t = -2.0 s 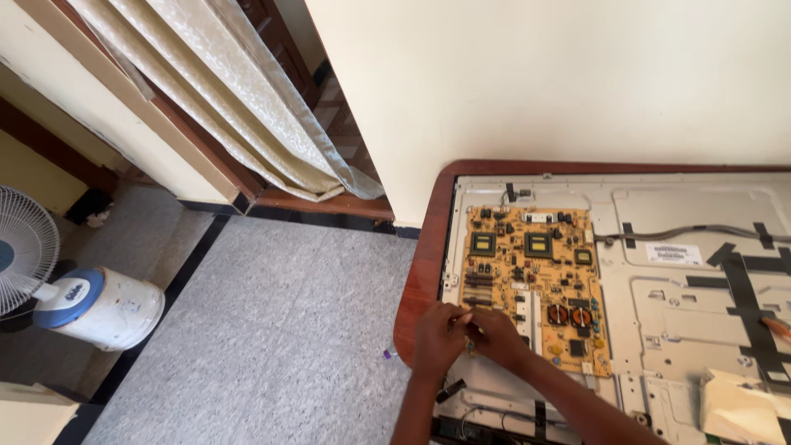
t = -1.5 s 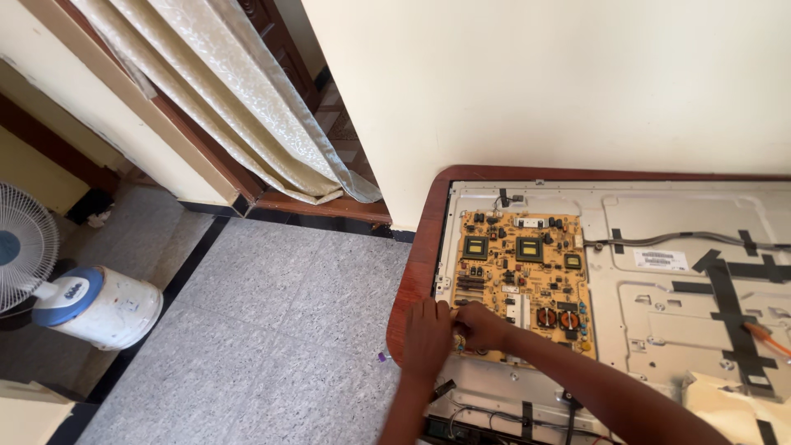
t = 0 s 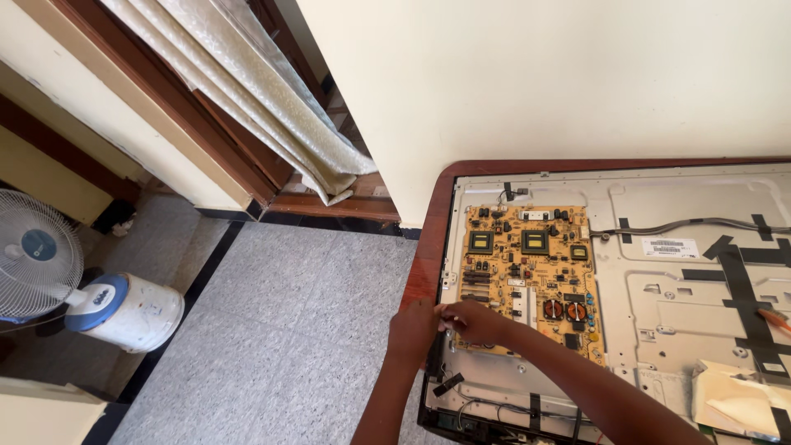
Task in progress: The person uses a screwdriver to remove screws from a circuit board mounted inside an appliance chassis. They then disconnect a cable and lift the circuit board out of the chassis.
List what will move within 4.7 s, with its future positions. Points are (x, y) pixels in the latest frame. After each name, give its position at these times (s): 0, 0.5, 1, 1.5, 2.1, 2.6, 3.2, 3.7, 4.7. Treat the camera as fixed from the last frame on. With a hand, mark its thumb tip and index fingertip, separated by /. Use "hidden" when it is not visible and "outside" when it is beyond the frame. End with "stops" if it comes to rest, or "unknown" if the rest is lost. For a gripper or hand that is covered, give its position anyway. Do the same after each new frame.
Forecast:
silver metal tweezers: (445, 316) (456, 302) (716, 333) outside outside (671, 331) (624, 228) (617, 221) (623, 224)
left hand: (444, 306)/(428, 315) (446, 325)/(446, 311) (470, 327)/(461, 299) (520, 331)/(520, 318) (680, 338)/(673, 316) (516, 340)/(511, 319) (593, 253)/(588, 235) (589, 245)/(585, 232) (620, 211)/(624, 202)
right hand: (443, 324)/(438, 324) (461, 317)/(444, 302) (691, 334)/(692, 328) outside outside (663, 331)/(662, 328) (624, 220)/(625, 224) (615, 215)/(618, 218) (610, 228)/(609, 225)

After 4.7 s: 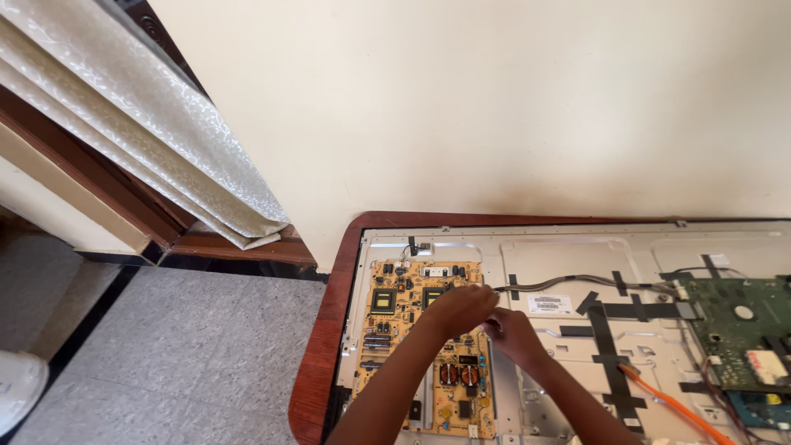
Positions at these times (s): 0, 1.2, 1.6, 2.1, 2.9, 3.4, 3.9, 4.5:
silver metal tweezers: (491, 321) hidden hidden hidden (499, 316) (490, 315) (506, 299) (487, 289)
left hand: (486, 310)/(489, 300) (482, 318)/(484, 316) (489, 315)/(484, 311) (490, 313)/(489, 316) (478, 308)/(477, 308) (467, 316)/(468, 320) (490, 288)/(476, 295) (468, 300)/(464, 282)
right hand: (480, 324)/(481, 321) (497, 325)/(493, 321) (493, 315)/(489, 310) (503, 317)/(496, 315) (499, 312)/(501, 308) (497, 320)/(485, 303) (506, 293)/(501, 288) (487, 289)/(485, 288)

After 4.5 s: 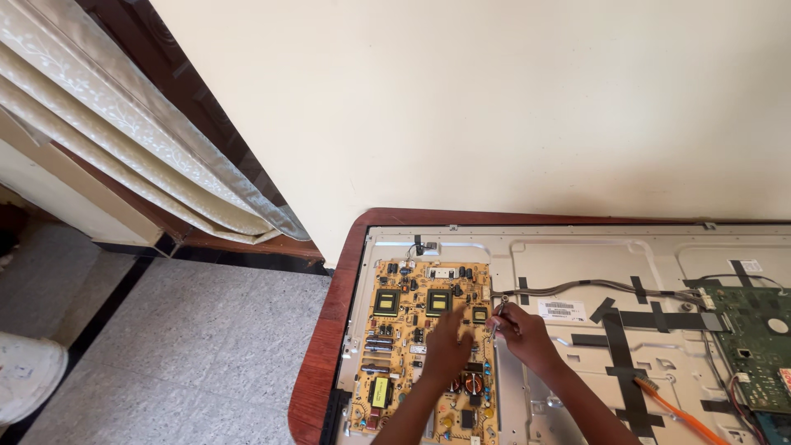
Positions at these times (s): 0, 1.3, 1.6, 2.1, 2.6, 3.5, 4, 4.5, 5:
silver metal tweezers: (497, 319) (501, 343) hidden hidden hidden (483, 372) (473, 345) (484, 343) (487, 342)
left hand: (474, 333)/(471, 311) (488, 331)/(496, 321) (487, 345)/(486, 340) (524, 336)/(516, 332) (535, 329)/(522, 326) (451, 401)/(447, 405) (466, 354)/(471, 348) (471, 345)/(474, 346) (479, 349)/(481, 338)
right hand: (496, 319)/(494, 317) (493, 338)/(489, 333) (502, 345)/(487, 338) (517, 338)/(498, 335) (524, 332)/(516, 316) (480, 372)/(494, 388) (478, 346)/(486, 345) (484, 340)/(488, 355) (508, 339)/(507, 349)

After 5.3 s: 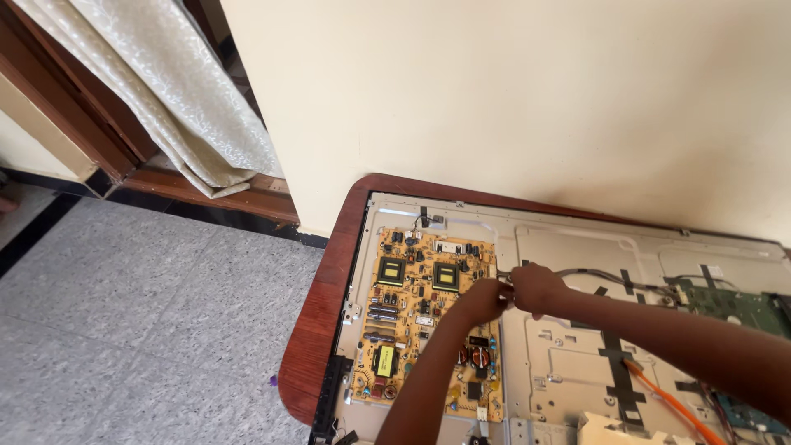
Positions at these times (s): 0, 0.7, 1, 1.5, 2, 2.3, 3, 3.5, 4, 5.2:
left hand: (520, 301)/(524, 295) (515, 309)/(517, 306) (515, 307)/(513, 307) (510, 307)/(515, 300) (505, 302)/(513, 296) (503, 300)/(506, 295) (501, 300)/(502, 297) (498, 315)/(505, 303) (489, 306)/(495, 303) (497, 303)/(493, 293)
right hand: (517, 297)/(525, 296) (533, 319)/(537, 310) (517, 306)/(521, 315) (518, 314)/(518, 299) (524, 305)/(521, 302) (525, 300)/(515, 295) (512, 296)/(508, 286) (496, 312)/(501, 305) (481, 308)/(494, 315) (510, 306)/(507, 307)

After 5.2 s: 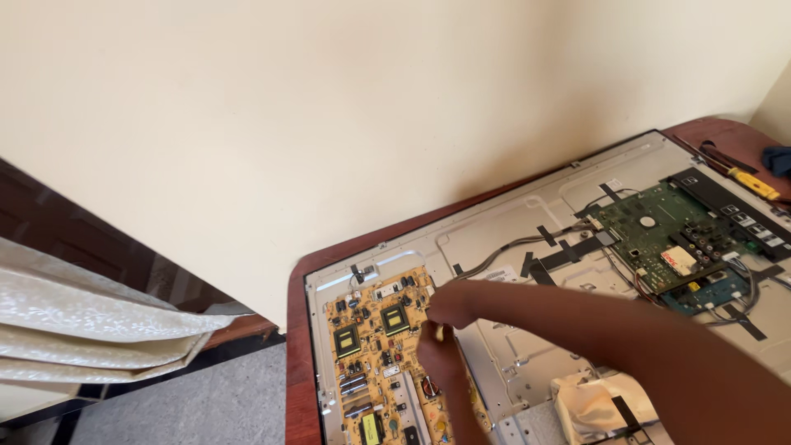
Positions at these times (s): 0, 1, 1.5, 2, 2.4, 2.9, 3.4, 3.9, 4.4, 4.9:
silver metal tweezers: hidden hidden hidden hidden (515, 301) (547, 310) stops
green-handled screwdriver with yellow shaft: hidden hidden hidden outside outside outside (694, 257) (529, 285) (516, 284) (550, 418)
left hand: (442, 326)/(434, 319) (437, 322)/(440, 320) (424, 321)/(433, 312) (421, 309)/(427, 303) (509, 305)/(503, 305) (495, 341)/(482, 328) outside/(428, 433) (492, 378)/(479, 361) (483, 371)/(468, 354) (473, 353)/(477, 344)
right hand: (453, 323)/(452, 325) (472, 318)/(469, 295) (449, 278)/(451, 286) (517, 299)/(513, 292) outside outside (726, 241)/(720, 247) (536, 258)/(536, 269) (528, 262)/(529, 265) outside

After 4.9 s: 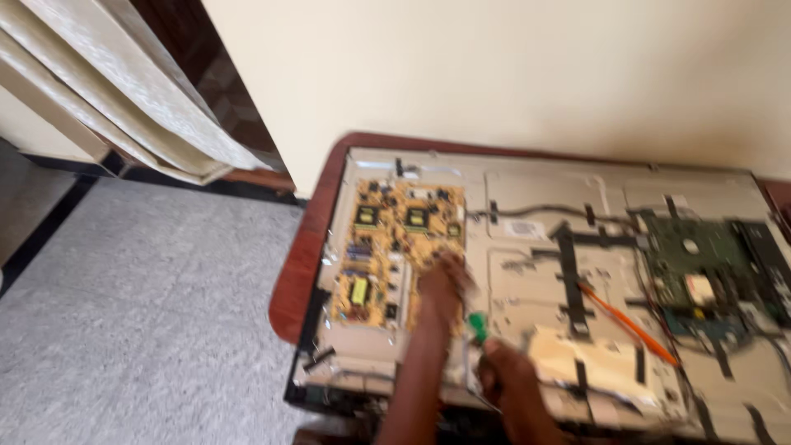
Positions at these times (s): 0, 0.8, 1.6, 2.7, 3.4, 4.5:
green-handled screwdriver with yellow shaft: (477, 324) (544, 378) (521, 424) outside (498, 290) (503, 264)
left hand: (442, 256)/(449, 252) (489, 370)/(521, 348) (498, 322)/(547, 336) outside (447, 272)/(440, 258) (441, 271)/(439, 254)
right hand: (487, 364)/(470, 348) (584, 392)/(540, 372) (501, 402)/(480, 381) (484, 433)/(465, 402) (499, 301)/(503, 287) (503, 270)/(504, 262)

